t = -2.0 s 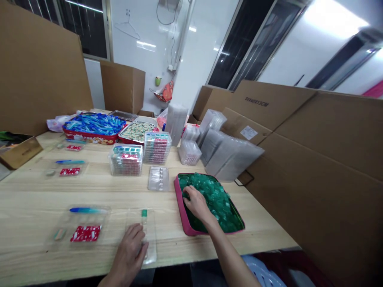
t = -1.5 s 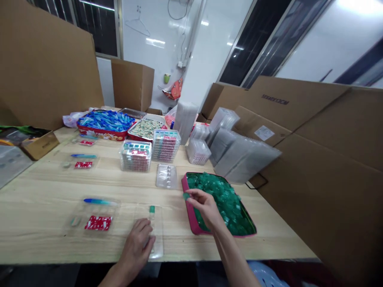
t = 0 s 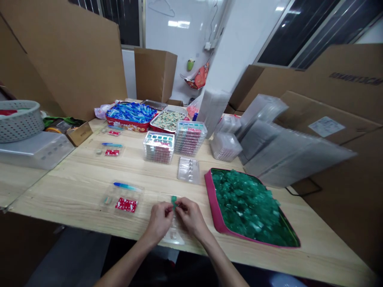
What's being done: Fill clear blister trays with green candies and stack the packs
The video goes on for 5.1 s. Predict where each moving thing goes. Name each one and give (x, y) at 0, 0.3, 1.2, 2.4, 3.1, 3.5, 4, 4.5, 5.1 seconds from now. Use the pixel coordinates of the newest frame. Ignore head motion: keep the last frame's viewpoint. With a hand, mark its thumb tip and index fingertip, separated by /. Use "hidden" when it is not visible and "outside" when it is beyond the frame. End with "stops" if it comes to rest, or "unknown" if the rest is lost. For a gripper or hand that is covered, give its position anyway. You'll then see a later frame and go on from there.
green square candy: hidden hidden (222, 197) (173, 213) stops
green square candy: hidden hidden hidden hidden (225, 202) (192, 214) (179, 216) stops
left hand: (171, 212)/(177, 210) (169, 212)/(173, 209) (172, 213)/(173, 213) (167, 213)/(170, 212) (171, 213)/(173, 213) (178, 219)/(181, 219) (178, 224)/(182, 226) (178, 222)/(177, 224) (173, 222)/(169, 224)
right hand: (177, 208)/(173, 206) (179, 205)/(172, 205) (225, 201)/(220, 197) (197, 206)/(190, 205) (224, 205)/(222, 200) (193, 219)/(193, 209) (182, 219)/(182, 214) (180, 219)/(181, 213) (182, 214)/(184, 212)

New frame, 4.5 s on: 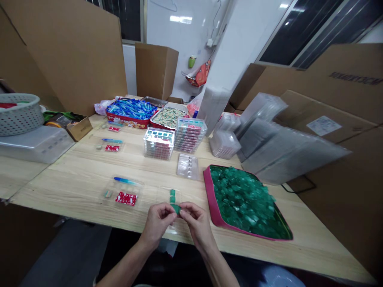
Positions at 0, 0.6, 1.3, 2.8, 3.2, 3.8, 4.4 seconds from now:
green square candy: (177, 209) (178, 207) (175, 211) (172, 216) stops
green square candy: hidden hidden hidden hidden hidden (223, 196) (179, 205)
left hand: (178, 214)/(176, 216) (173, 213)/(169, 215) (164, 216)/(163, 219) unknown
right hand: (179, 212)/(181, 206) (182, 207)/(183, 205) (180, 214)/(175, 212) (254, 134)/(250, 131) (230, 184)/(225, 184) (223, 199)/(220, 195) (177, 212)/(182, 206)

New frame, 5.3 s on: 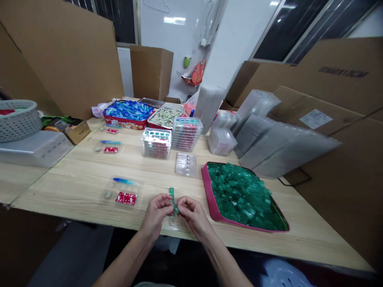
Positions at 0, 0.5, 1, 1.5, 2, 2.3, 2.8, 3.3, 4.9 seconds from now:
clear blister tray: (169, 209) (169, 209) (168, 211) (166, 219) (154, 204) (123, 186) (128, 189) (146, 139) (157, 133)
clear pack with blue pen and red pouch: (123, 193) (123, 193) (123, 193) (123, 193) (123, 193) (123, 193) (125, 194) (145, 141) (157, 136)
green square candy: (172, 196) (172, 196) (172, 196) (173, 212) (161, 200) (131, 186) (135, 188) (154, 139) hidden
green square candy: (171, 205) (171, 205) (171, 205) (169, 220) (155, 202) (124, 184) (128, 187) (147, 138) hidden
green square candy: (172, 213) (172, 213) (172, 213) (165, 229) (148, 205) (116, 182) (121, 186) (140, 138) hidden
green square candy: (175, 209) (172, 219) (170, 223) (154, 216) (138, 208) (108, 181) (113, 185) (131, 136) hidden
left hand: (176, 208)/(173, 201) (171, 217)/(170, 213) (162, 220)/(168, 218) (156, 248)/(167, 238) (134, 211)/(140, 203) (108, 179)/(108, 178) (108, 186)/(111, 183) (128, 138)/(130, 135) (117, 137)/(116, 133)
right hand: (177, 207)/(180, 207) (176, 220)/(173, 220) (173, 222)/(169, 230) (184, 216)/(175, 211) (168, 202)/(163, 198) (135, 185)/(138, 182) (141, 191)/(141, 185) (158, 138)/(157, 133) unknown

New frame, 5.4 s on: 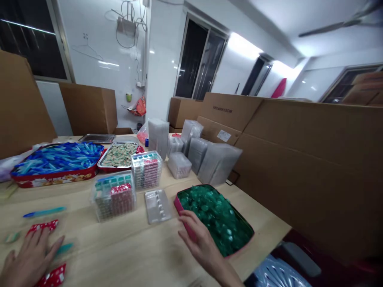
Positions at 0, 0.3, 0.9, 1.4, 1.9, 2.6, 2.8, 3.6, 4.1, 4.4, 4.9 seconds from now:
clear pack with blue pen and red pouch: (64, 260) (89, 274) outside outside outside outside outside outside outside outside outside
clear pack with blue pen and red pouch: (36, 220) (42, 232) (57, 261) stops
green square candy: hidden hidden (199, 202) (184, 259) (167, 259) (170, 264) (177, 253) hidden hidden hidden hidden
right hand: (183, 231)/(178, 221) (199, 197)/(195, 193) (200, 202)/(196, 199) (190, 261)/(184, 253) (172, 259)/(168, 248) (172, 265)/(171, 256) (180, 253)/(178, 245) (160, 219)/(159, 223) (161, 221)/(158, 223) (160, 221)/(158, 223) (162, 213)/(162, 218)

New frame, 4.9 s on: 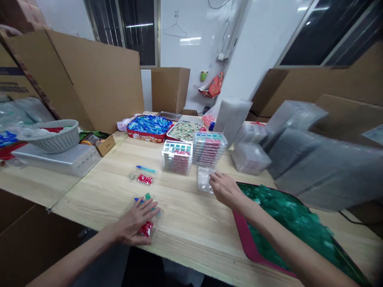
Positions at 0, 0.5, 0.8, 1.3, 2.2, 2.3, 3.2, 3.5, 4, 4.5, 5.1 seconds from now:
clear blister tray: (207, 180) (195, 224) (196, 223) (192, 226) (187, 230) (186, 231) (192, 223) stops
green square candy: hidden hidden (201, 203) (194, 206) hidden hidden (194, 206) stops
green square candy: (148, 196) (148, 196) (148, 196) (148, 196) (157, 194) (168, 194) (199, 221) (199, 224) (200, 219) (207, 219) (201, 229)
left hand: (150, 241)/(161, 210) (180, 214)/(180, 209) (211, 251)/(206, 221) (199, 257)/(200, 233) unknown
right hand: (214, 186)/(213, 189) (204, 235)/(200, 240) (202, 204)/(202, 200) (197, 207)/(192, 209) (162, 195)/(156, 195) (171, 196)/(167, 194) (200, 221)/(198, 217) (200, 223)/(198, 218) (204, 222)/(200, 221) (208, 221)/(207, 215) (203, 231)/(201, 224)

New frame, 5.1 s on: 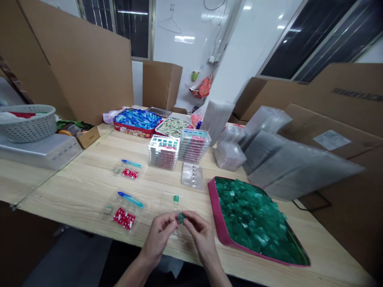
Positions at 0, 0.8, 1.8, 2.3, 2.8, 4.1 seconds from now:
green square candy: (181, 218) (177, 207) stops
left hand: (180, 221)/(178, 230) (164, 203)/(168, 209) unknown
right hand: (183, 219)/(182, 214) (178, 208)/(172, 203) (233, 199)/(227, 201) (221, 150)/(222, 149) (231, 196)/(225, 193) (184, 215)/(179, 209)

